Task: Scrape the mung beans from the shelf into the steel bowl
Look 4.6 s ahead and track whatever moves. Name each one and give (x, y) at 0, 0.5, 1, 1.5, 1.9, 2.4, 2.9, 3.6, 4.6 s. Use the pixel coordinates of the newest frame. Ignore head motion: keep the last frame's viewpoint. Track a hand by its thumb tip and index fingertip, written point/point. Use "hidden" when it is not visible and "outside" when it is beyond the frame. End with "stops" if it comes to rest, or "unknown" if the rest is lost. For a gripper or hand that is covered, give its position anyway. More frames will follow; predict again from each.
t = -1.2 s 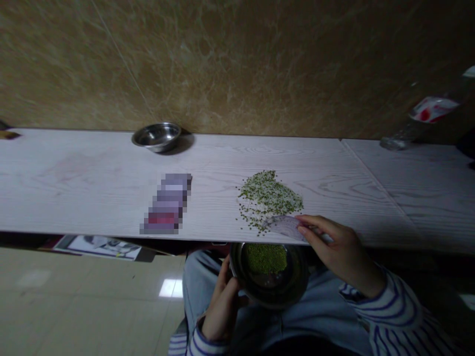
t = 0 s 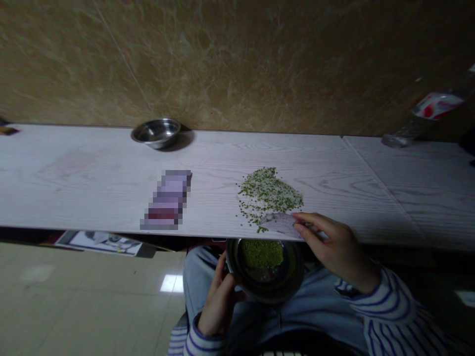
steel bowl containing mung beans: (264, 269) (264, 269) (264, 269) (261, 268) (260, 267) (259, 267) (257, 267) (249, 266) (257, 268)
clear plastic protractor: (281, 223) (280, 222) (273, 222) (275, 208) (271, 217) (269, 208) (269, 192) (230, 165) (234, 211)
pile of mung beans and rice: (268, 192) (268, 191) (268, 191) (267, 190) (267, 191) (267, 190) (264, 191) (264, 191) (269, 204)
left hand: (239, 271)/(230, 248) (238, 268)/(230, 248) (238, 268)/(229, 248) (236, 269)/(228, 247) (235, 268)/(227, 247) (234, 269)/(228, 247) (233, 268)/(225, 245) (222, 270)/(216, 248) (228, 272)/(221, 248)
right hand: (298, 225)/(290, 217) (296, 223)/(288, 215) (290, 223)/(282, 215) (293, 210)/(285, 202) (289, 216)/(281, 209) (283, 210)/(276, 202) (282, 195)/(277, 185) (238, 167)/(237, 163) (243, 201)/(238, 202)

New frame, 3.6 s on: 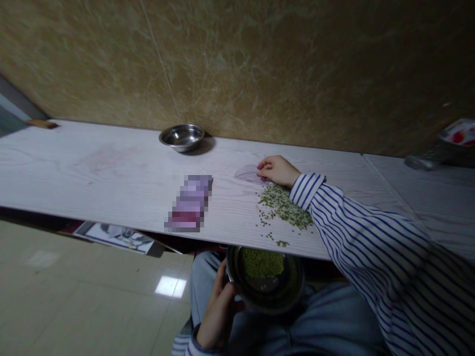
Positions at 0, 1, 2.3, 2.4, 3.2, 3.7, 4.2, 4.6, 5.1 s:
steel bowl containing mung beans: (266, 279) (274, 283) (268, 283) (268, 282) (276, 284) stops
clear plastic protractor: (250, 174) (256, 221) (260, 232) (266, 230) (301, 231) (301, 234) (321, 230) (316, 233) (313, 236)
pile of mung beans and rice: (283, 205) (290, 217) (295, 205) stops
left hand: (239, 280)/(231, 256) (247, 283)/(236, 256) (245, 283)/(234, 256) (245, 282)/(235, 255) (250, 283)/(241, 256) stops
right hand: (258, 176)/(258, 172) (265, 212)/(260, 212) (274, 241)/(271, 236) (280, 239)/(278, 234) (321, 232)/(313, 229) (321, 235)/(315, 232) (339, 234)/(334, 227) (337, 238)/(332, 231) (333, 240)/(327, 233)

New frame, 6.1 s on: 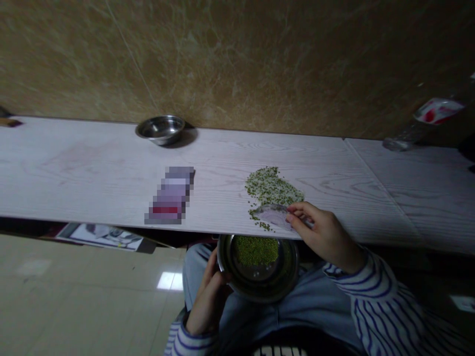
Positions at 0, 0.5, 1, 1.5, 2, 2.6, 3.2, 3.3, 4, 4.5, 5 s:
clear plastic protractor: (274, 216) (266, 218) (266, 228) (274, 218) (278, 206) (272, 213) (272, 219) (270, 220) (269, 222) (268, 223) (271, 220)
right hand: (289, 216)/(285, 211) (282, 217)/(278, 213) (285, 227)/(280, 223) (288, 217)/(286, 213) (291, 207)/(290, 203) (286, 214)/(284, 210) (288, 219)/(285, 215) stops

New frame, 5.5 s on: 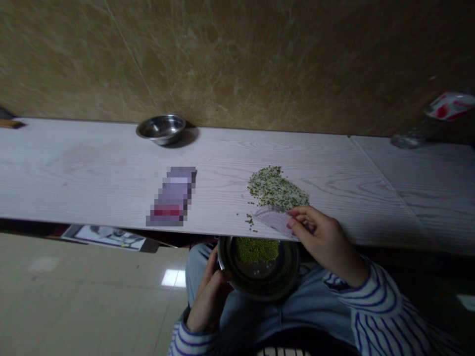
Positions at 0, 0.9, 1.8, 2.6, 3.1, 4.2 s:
steel bowl containing mung beans: (259, 267) (257, 266) (256, 265) (256, 266) (254, 265) (237, 269)
clear plastic protractor: (272, 218) (265, 211) (270, 211) (271, 209) (274, 203) (242, 204)
left hand: (230, 268)/(225, 239) (228, 265)/(223, 237) (228, 265)/(225, 237) (228, 264)/(222, 236) (226, 265)/(219, 236) (203, 267)/(207, 241)
right hand: (288, 219)/(286, 215) (279, 214)/(278, 210) (284, 215)/(282, 210) (284, 213)/(283, 209) (287, 208)/(285, 204) (256, 200)/(249, 197)

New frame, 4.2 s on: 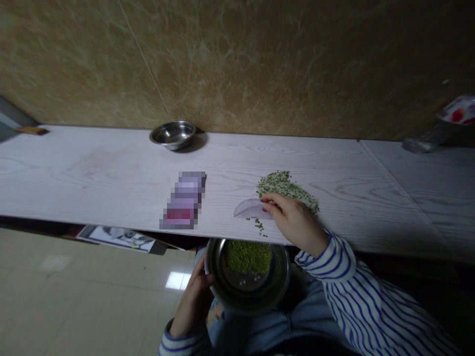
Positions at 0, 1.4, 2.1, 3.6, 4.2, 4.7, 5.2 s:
steel bowl containing mung beans: (247, 274) (264, 286) (289, 285) (296, 273) (297, 272) (301, 272) (306, 274)
clear plastic protractor: (252, 209) (289, 228) (342, 235) (306, 212) (294, 200) (312, 180) (312, 184)
pile of mung beans and rice: (285, 190) (285, 190) (285, 190) (281, 192) (275, 189) (280, 191) (279, 192)
left hand: (213, 271)/(217, 245) (240, 295)/(229, 262) (267, 295)/(255, 262) (272, 273)/(256, 245) (271, 268)/(256, 242) (277, 271)/(258, 241) (281, 274)/(264, 243)
right hand: (266, 205)/(258, 201) (308, 228)/(300, 220) (368, 242)/(356, 229) (323, 208)/(313, 205) (309, 193)/(300, 191) (323, 182)/(319, 177) (323, 187)/(319, 182)

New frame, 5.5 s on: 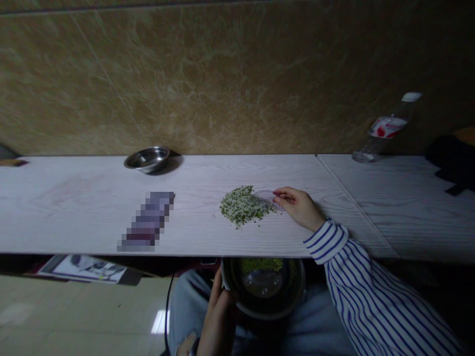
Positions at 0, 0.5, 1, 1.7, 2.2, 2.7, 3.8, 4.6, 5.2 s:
clear plastic protractor: (266, 199) (265, 207) (284, 213) (288, 224) (291, 232) (285, 234) (282, 234) (280, 230) (277, 233)
right hand: (274, 199)/(272, 195) (276, 205)/(272, 201) (295, 213)/(290, 207) (303, 224)/(298, 217) (307, 233)/(302, 226) (301, 235)/(296, 227) (298, 235)/(292, 228) (295, 230)/(289, 224) (292, 233)/(286, 227)

